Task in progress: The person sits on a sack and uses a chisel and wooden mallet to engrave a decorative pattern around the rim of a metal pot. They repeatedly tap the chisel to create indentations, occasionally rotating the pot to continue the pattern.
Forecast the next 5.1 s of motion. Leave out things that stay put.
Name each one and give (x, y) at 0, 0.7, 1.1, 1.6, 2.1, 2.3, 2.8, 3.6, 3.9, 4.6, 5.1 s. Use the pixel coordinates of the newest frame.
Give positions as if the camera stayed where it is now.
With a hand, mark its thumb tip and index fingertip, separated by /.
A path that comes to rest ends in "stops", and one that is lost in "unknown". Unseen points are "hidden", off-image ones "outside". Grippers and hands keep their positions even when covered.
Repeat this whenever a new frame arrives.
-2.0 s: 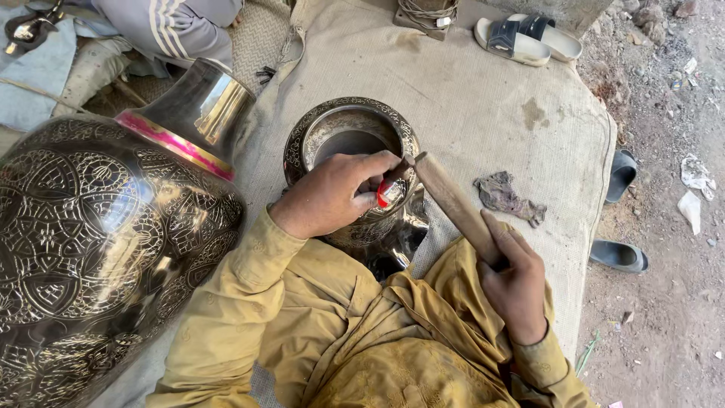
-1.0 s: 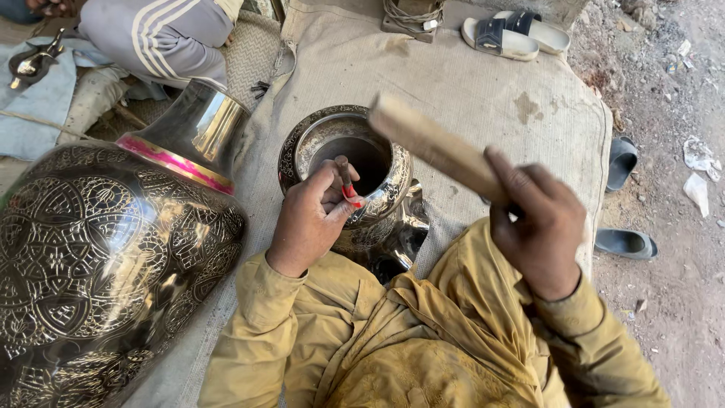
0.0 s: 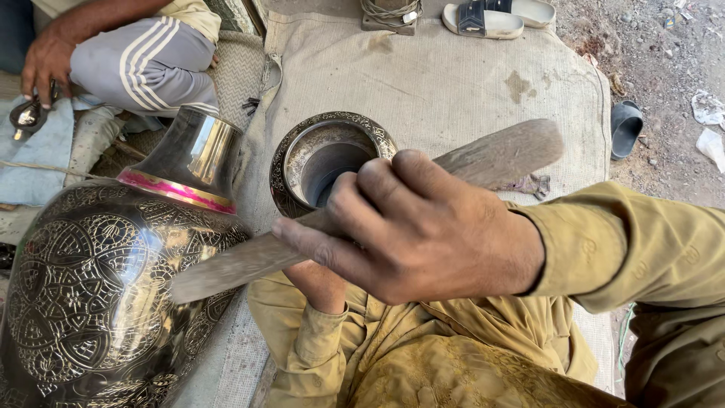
wooden mallet stick: (368, 212) (466, 155) (474, 174) (475, 167) (467, 191) (450, 160) (437, 198) (455, 136) (481, 169) (441, 206) (451, 209)
small metal chisel: hidden (334, 183) (378, 191) (379, 182) (343, 179) (339, 187) (333, 187) (324, 187) (356, 179) (359, 202) (359, 206)
left hand: (329, 221)/(327, 211) (358, 200)/(346, 188) (378, 208)/(387, 183) (373, 199)/(384, 165) (359, 199)/(350, 174) (355, 201)/(343, 183) (346, 220)/(318, 205) (353, 199)/(336, 186) (369, 198)/(365, 179) (360, 221)/(376, 194) (354, 219)/(377, 189)
right hand: (338, 238)/(302, 203) (495, 158)/(446, 119) (503, 214)/(504, 164) (498, 205)/(507, 157) (488, 204)/(465, 161) (489, 172)/(454, 129) (355, 220)/(335, 174) (439, 145)/(405, 110) (508, 179)/(483, 129) (466, 251)/(469, 208) (485, 228)/(492, 190)

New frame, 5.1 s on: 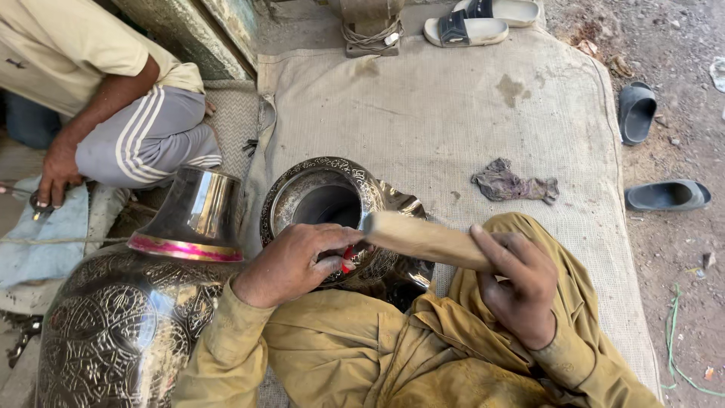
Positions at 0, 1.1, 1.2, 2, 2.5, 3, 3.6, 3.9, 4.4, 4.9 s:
wooden mallet stick: (442, 245) (307, 247) (364, 230) (447, 228) (443, 226) (427, 201) (362, 201) (322, 240) (318, 225) (429, 202)
small metal chisel: (349, 254) hidden hidden (337, 240) (344, 237) (342, 231) (284, 259) (277, 275) (284, 260) (281, 260)
left hand: (346, 267)/(364, 235) (315, 267)/(283, 259) (316, 266)/(284, 257) (340, 255)/(344, 218) (343, 258)/(349, 221) (340, 256)/(345, 218) (318, 258)/(297, 255) (313, 267)/(279, 256) (317, 256)/(295, 248) (315, 263)/(291, 247)
right hand: (481, 260)/(479, 224) (330, 242)/(279, 222) (317, 261)/(275, 230) (470, 240)/(437, 199) (477, 251)/(457, 208) (472, 230)/(454, 187) (347, 213)/(292, 196) (284, 270)/(231, 235) (302, 234)/(260, 203) (445, 203)/(382, 180)

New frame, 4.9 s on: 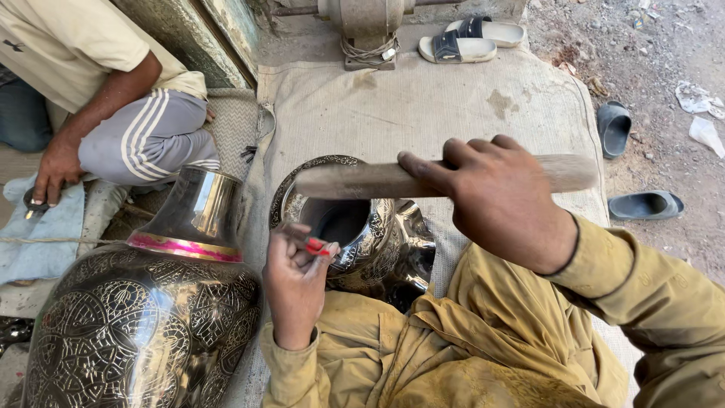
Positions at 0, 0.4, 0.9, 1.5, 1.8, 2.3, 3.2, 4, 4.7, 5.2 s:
wooden mallet stick: (446, 178) (395, 187) (378, 190) (445, 201) (447, 236) (456, 218) (409, 179) (482, 267) (503, 269) (513, 286)
small metal chisel: (302, 240) (303, 246) (296, 252) (339, 222) (358, 238) (354, 228) (255, 221) (399, 206) (484, 246) (475, 262)
engraved metal pot with fluted base: (348, 229) (348, 229) (348, 229) (348, 229) (348, 229) (348, 229) (365, 229) (392, 213) stops
left hand: (334, 243)/(312, 227) (331, 248)/(310, 237) (326, 248)/(294, 235) (345, 244)/(347, 221) (348, 250)/(371, 220) (350, 249)/(359, 220) (285, 206)/(273, 203) (423, 214)/(417, 196) (454, 248)/(487, 244) (446, 249)/(478, 260)
right hand: (461, 179)/(404, 158) (388, 199)/(338, 174) (354, 205)/(312, 183) (478, 219)/(441, 181) (485, 259)/(474, 223) (480, 247)/(480, 211) (389, 225)/(416, 188) (465, 277)/(465, 261) (472, 281)/(488, 282) (476, 281)/(489, 283)

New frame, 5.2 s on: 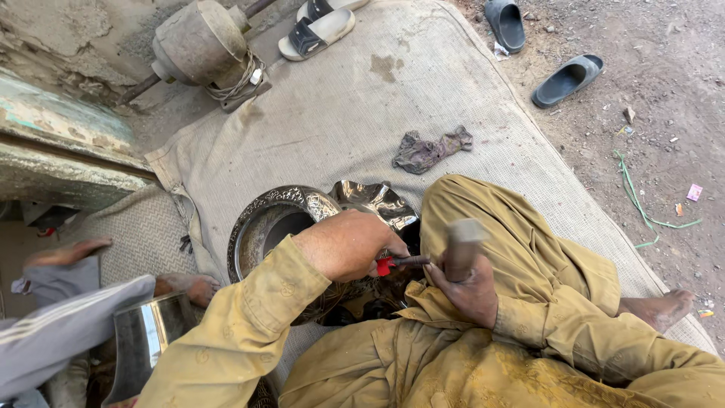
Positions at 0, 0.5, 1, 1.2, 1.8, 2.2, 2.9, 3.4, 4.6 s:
wooden mallet stick: (461, 252) (419, 203) (452, 210) (458, 208) (407, 181) (391, 204) (437, 226) (428, 202) (449, 212)
small metal chisel: (406, 262) (350, 225) (385, 240) (380, 239) (314, 242) (308, 262) (370, 241) (360, 231) (369, 247)
left hand: (374, 266)/(409, 257) (354, 255)/(348, 216) (362, 263)/(384, 235) (360, 263)/(379, 229) (334, 256)/(318, 236) (332, 266)/(316, 262) (354, 264)/(375, 230) (350, 262)/(357, 223) (354, 274)/(374, 241)
right hand: (427, 266)/(440, 261) (455, 234)/(450, 213) (445, 256)/(450, 225) (447, 253)/(451, 235) (440, 186)/(399, 156) (405, 195)/(359, 166) (443, 263)/(445, 247) (436, 251)/(439, 229) (448, 255)/(454, 232)

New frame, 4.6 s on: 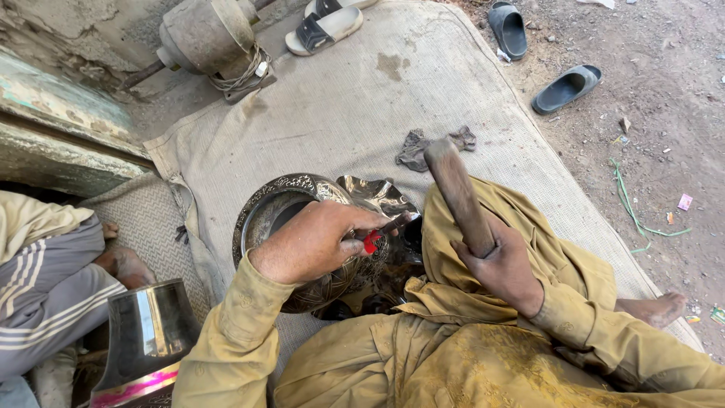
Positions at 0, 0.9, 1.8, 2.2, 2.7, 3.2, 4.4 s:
wooden mallet stick: (461, 202) (400, 169) (436, 207) (432, 203) (384, 148) (447, 208) (293, 198)
small metal chisel: (387, 228) (310, 241) (372, 224) (372, 220) (326, 220) (378, 229) (290, 250)
left hand: (371, 255)/(393, 222) (339, 245)/(322, 242) (361, 250)/(380, 209) (356, 249)/(370, 209) (343, 243)/(334, 221) (359, 258)/(378, 223) (324, 251)/(305, 251)
right hand: (458, 244)/(465, 221) (422, 162)/(412, 161) (465, 242)/(455, 215) (450, 242)/(447, 227) (443, 171)/(434, 158) (459, 244)/(458, 232) (364, 190)/(324, 171)

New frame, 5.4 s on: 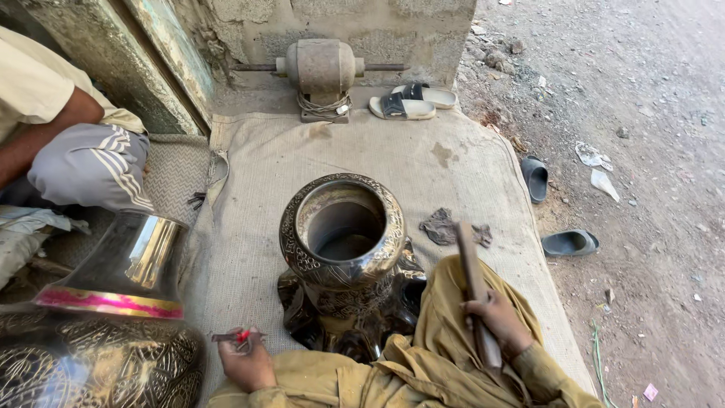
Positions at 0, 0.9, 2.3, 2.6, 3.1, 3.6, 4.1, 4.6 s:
wooden mallet stick: (477, 295) (462, 285) (468, 196) (491, 216) (483, 218) (475, 240) (474, 271) (488, 217)
small metal chisel: (230, 337) (260, 312) (367, 226) (373, 225) (386, 238) (408, 250) (416, 262) (370, 245)
left hand: (250, 317)/(236, 316) (284, 303)/(265, 297) (381, 250)/(373, 227) (382, 252)/(377, 226) (385, 261)/(386, 222) (397, 272)/(411, 238) (390, 277)/(419, 254) (382, 267)/(378, 239)
right hand: (455, 296)/(458, 289) (445, 292)/(458, 278) (505, 218)/(475, 188) (510, 222)/(482, 198) (523, 259)/(508, 210) (510, 290)/(506, 245) (502, 304)/(508, 267) (521, 244)/(497, 206)

